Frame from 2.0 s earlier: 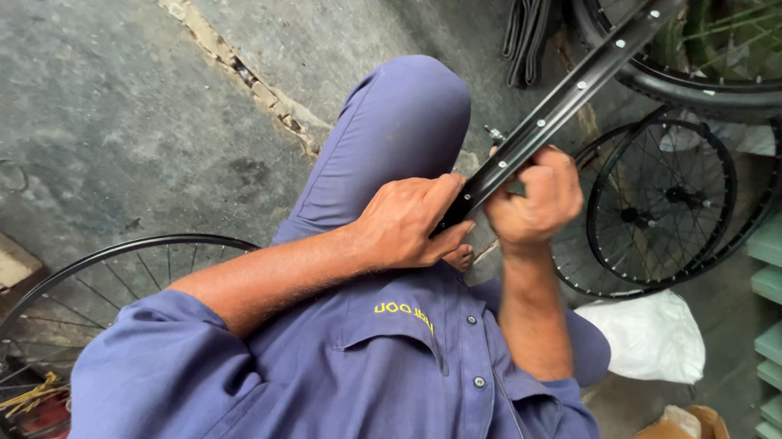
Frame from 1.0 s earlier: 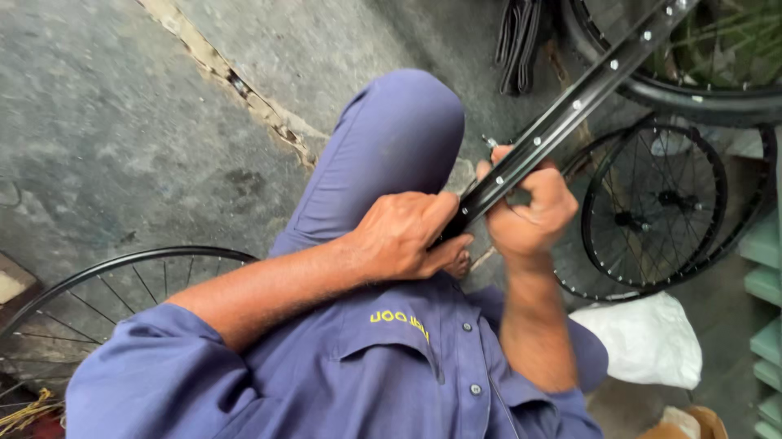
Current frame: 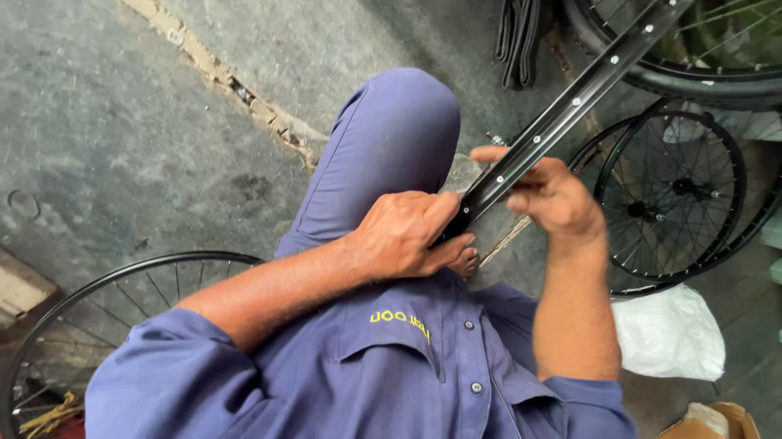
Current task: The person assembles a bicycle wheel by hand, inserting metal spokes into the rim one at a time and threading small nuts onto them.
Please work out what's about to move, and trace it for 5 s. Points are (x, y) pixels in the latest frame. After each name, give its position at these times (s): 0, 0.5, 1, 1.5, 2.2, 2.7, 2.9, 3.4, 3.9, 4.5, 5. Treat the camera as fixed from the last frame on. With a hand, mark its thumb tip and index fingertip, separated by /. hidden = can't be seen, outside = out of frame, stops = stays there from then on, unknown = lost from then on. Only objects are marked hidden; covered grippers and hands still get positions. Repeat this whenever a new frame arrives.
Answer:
left hand: (466, 239)/(442, 215) (465, 240)/(441, 214) (467, 241)/(441, 217) (468, 242)/(441, 217) (467, 243)/(442, 219) (468, 243)/(444, 220) (469, 242)/(442, 219) (466, 241)/(442, 216) (486, 228)/(474, 172) (476, 223)/(465, 185) (478, 225)/(456, 190)
right hand: (505, 203)/(490, 163) (491, 206)/(503, 170) (493, 172)/(515, 160) (481, 190)/(479, 162) (496, 180)/(512, 161) (479, 166)/(518, 170) (488, 176)/(521, 172) (484, 188)/(501, 157) (500, 188)/(504, 168) (506, 173)/(504, 157) (483, 190)/(471, 161)

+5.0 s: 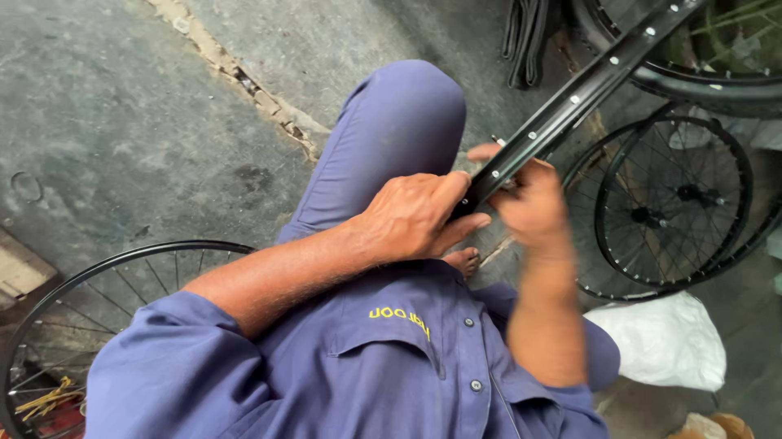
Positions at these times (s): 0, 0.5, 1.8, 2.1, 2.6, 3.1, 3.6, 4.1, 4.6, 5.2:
black spoked bicycle wheel: (557, 118) (550, 117) (562, 123) (561, 126) (564, 110) (566, 117) stops
left hand: (482, 222)/(461, 186) (480, 231)/(456, 200) (484, 231)/(455, 202) (486, 232)/(454, 204) (496, 192)/(480, 159) (477, 226)/(466, 188) (479, 233)/(457, 203) stops
right hand: (487, 187)/(476, 158) (500, 187)/(509, 160) (504, 197)/(514, 181) (494, 201)/(513, 188) (529, 188)/(549, 183) (500, 166)/(513, 142) (487, 158)/(510, 153) (491, 170)/(519, 171) (508, 164)/(521, 145) (499, 182)/(508, 162)

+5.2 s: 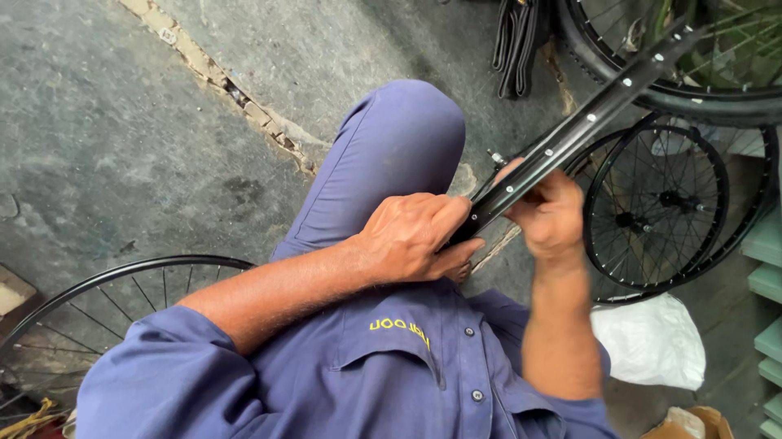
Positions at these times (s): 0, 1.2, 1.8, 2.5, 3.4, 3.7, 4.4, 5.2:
black spoked bicycle wheel: (569, 135) (564, 133) (554, 140) (571, 142) (562, 139) stops
left hand: (476, 245)/(454, 219) (476, 245)/(450, 220) (552, 167)/(528, 122) (483, 236)/(465, 208) (480, 241)/(457, 213) (481, 237)/(455, 213) (485, 238)/(457, 213) (489, 232)/(461, 210)
right hand: (497, 198)/(505, 177) (489, 176)/(513, 173) (507, 189)/(512, 176) (520, 196)/(520, 180) (497, 188)/(531, 164) (497, 204)/(500, 173) (507, 194)/(521, 179) (501, 181)/(512, 169)

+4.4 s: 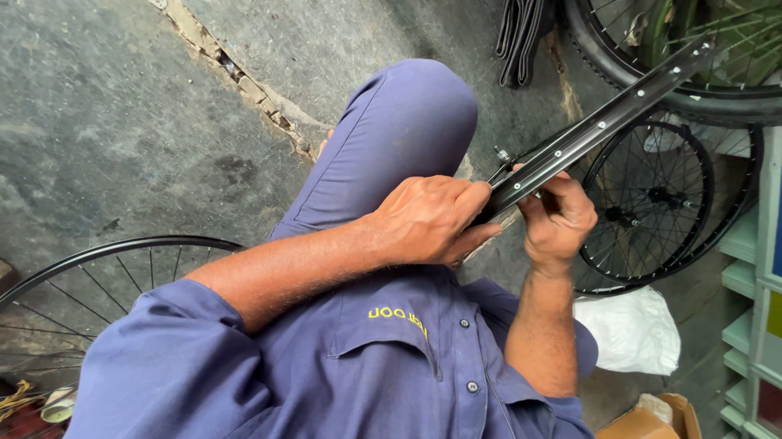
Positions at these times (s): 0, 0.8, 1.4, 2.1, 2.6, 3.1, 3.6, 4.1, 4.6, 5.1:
black spoked bicycle wheel: (579, 138) (582, 137) (573, 133) (574, 155) (574, 141) (586, 139) stops
left hand: (496, 234)/(469, 208) (501, 229)/(474, 205) (499, 220)/(479, 193) (573, 162)/(557, 121) (490, 219)/(497, 168) (490, 238)/(474, 193) (490, 241)/(471, 204) (489, 239)/(457, 212) stops
right hand: (518, 190)/(533, 176) (513, 177)/(525, 165) (508, 166)/(537, 164) (511, 194)/(514, 182) (510, 190)/(520, 177) (502, 196)/(522, 166) (501, 179)/(537, 164) (503, 159)/(521, 175) (505, 186)/(528, 171) (489, 169)/(499, 152)

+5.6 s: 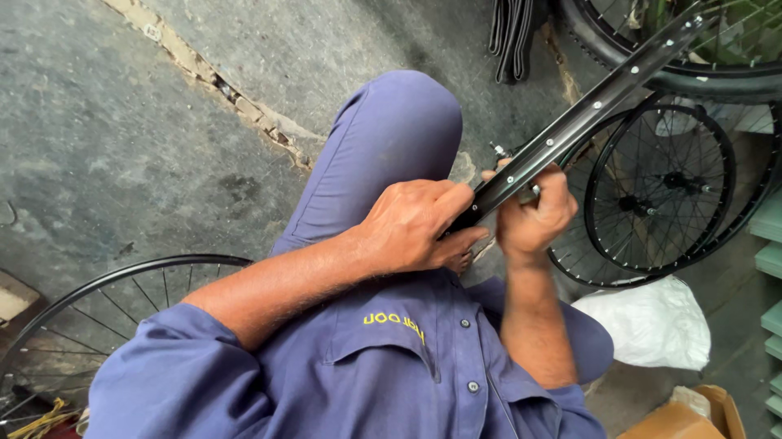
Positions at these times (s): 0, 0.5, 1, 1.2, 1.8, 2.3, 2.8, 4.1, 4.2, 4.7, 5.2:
black spoked bicycle wheel: (573, 126) (572, 125) (572, 127) (576, 131) (570, 130) (574, 136) stops
left hand: (481, 238)/(455, 212) (483, 237)/(456, 213) (482, 239)/(457, 214) (481, 239)/(457, 214) (482, 238)/(454, 214) (507, 198)/(506, 147) (485, 248)/(484, 197) (483, 244)/(457, 217) stops
right hand: (496, 169)/(520, 168) (501, 177)/(507, 164) (521, 169)/(507, 154) (495, 191)/(505, 164) (529, 184)/(519, 160) (548, 176)/(562, 165) (506, 172)/(531, 176) (526, 197)/(534, 156) (523, 202)/(515, 164) (493, 172)/(500, 151) (491, 169)/(529, 169)

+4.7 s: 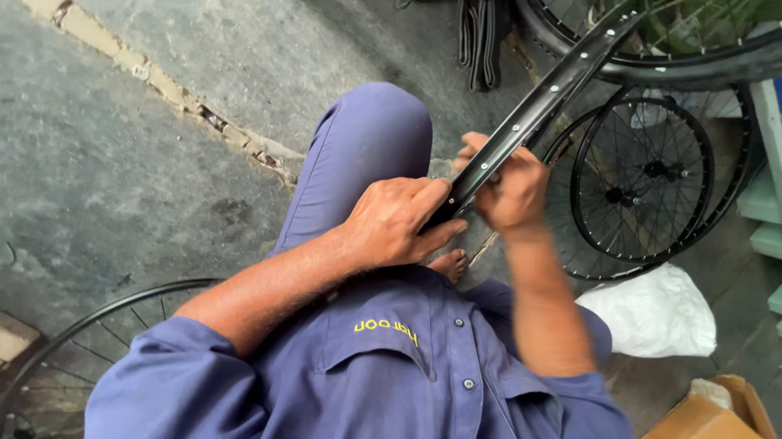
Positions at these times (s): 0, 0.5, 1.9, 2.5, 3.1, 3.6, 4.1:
black spoked bicycle wheel: (535, 117) (537, 117) (531, 118) (532, 114) (545, 128) stops
left hand: (460, 229)/(435, 206) (460, 229)/(436, 205) (457, 228)/(435, 204) (501, 163)/(489, 122) (466, 239)/(445, 210) (461, 245)/(438, 218) (457, 248)/(432, 220)
right hand: (467, 163)/(471, 142) (467, 161)/(502, 158) (474, 179)/(482, 155) (488, 165)/(483, 159) (488, 171)/(506, 152) (466, 168)/(505, 160) (478, 148)/(501, 170)

